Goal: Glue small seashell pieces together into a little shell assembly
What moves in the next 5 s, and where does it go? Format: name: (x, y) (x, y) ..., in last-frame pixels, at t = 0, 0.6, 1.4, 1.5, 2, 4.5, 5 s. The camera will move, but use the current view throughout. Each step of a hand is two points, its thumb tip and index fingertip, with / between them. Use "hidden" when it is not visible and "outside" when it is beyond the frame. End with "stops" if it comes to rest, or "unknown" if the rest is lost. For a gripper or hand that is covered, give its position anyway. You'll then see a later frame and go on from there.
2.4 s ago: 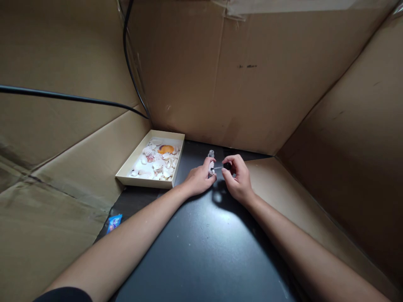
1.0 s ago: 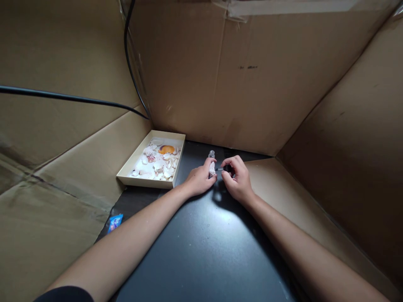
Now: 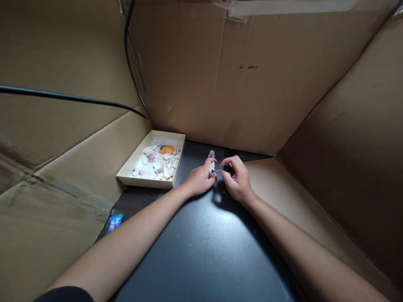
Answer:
small white seashell assembly: (212, 169) (212, 169) (212, 168) (212, 168) (212, 168) (220, 166) (221, 166)

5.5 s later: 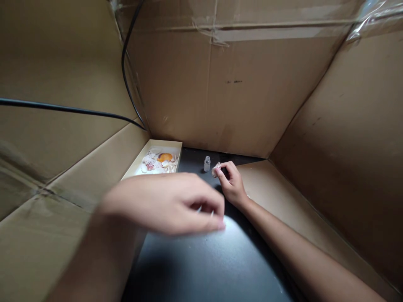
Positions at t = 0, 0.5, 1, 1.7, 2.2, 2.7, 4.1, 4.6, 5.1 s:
left hand: (216, 194)/(215, 194) (221, 177)/(222, 164) (211, 174)/(211, 163) (213, 176)/(214, 167) (215, 178)/(216, 169) (218, 179)/(217, 175) stops

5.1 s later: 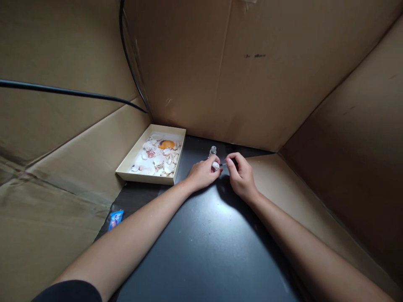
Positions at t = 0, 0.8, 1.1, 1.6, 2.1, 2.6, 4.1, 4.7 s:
small white seashell assembly: (215, 166) (216, 167) (216, 167) (216, 167) (217, 165) (217, 165) (199, 150) (201, 152)
left hand: (222, 170)/(220, 165) (220, 171)/(221, 166) (220, 171)/(220, 167) (223, 171)/(220, 168) (218, 170)/(220, 166) (217, 169)/(220, 166) (209, 159)/(210, 152) (214, 161)/(213, 156)
right hand: (228, 160)/(226, 163) (226, 161)/(222, 163) (226, 162)/(222, 163) (228, 161)/(224, 164) (229, 160)/(225, 163) (227, 161)/(224, 164) (211, 145)/(211, 149) (221, 138)/(221, 147)

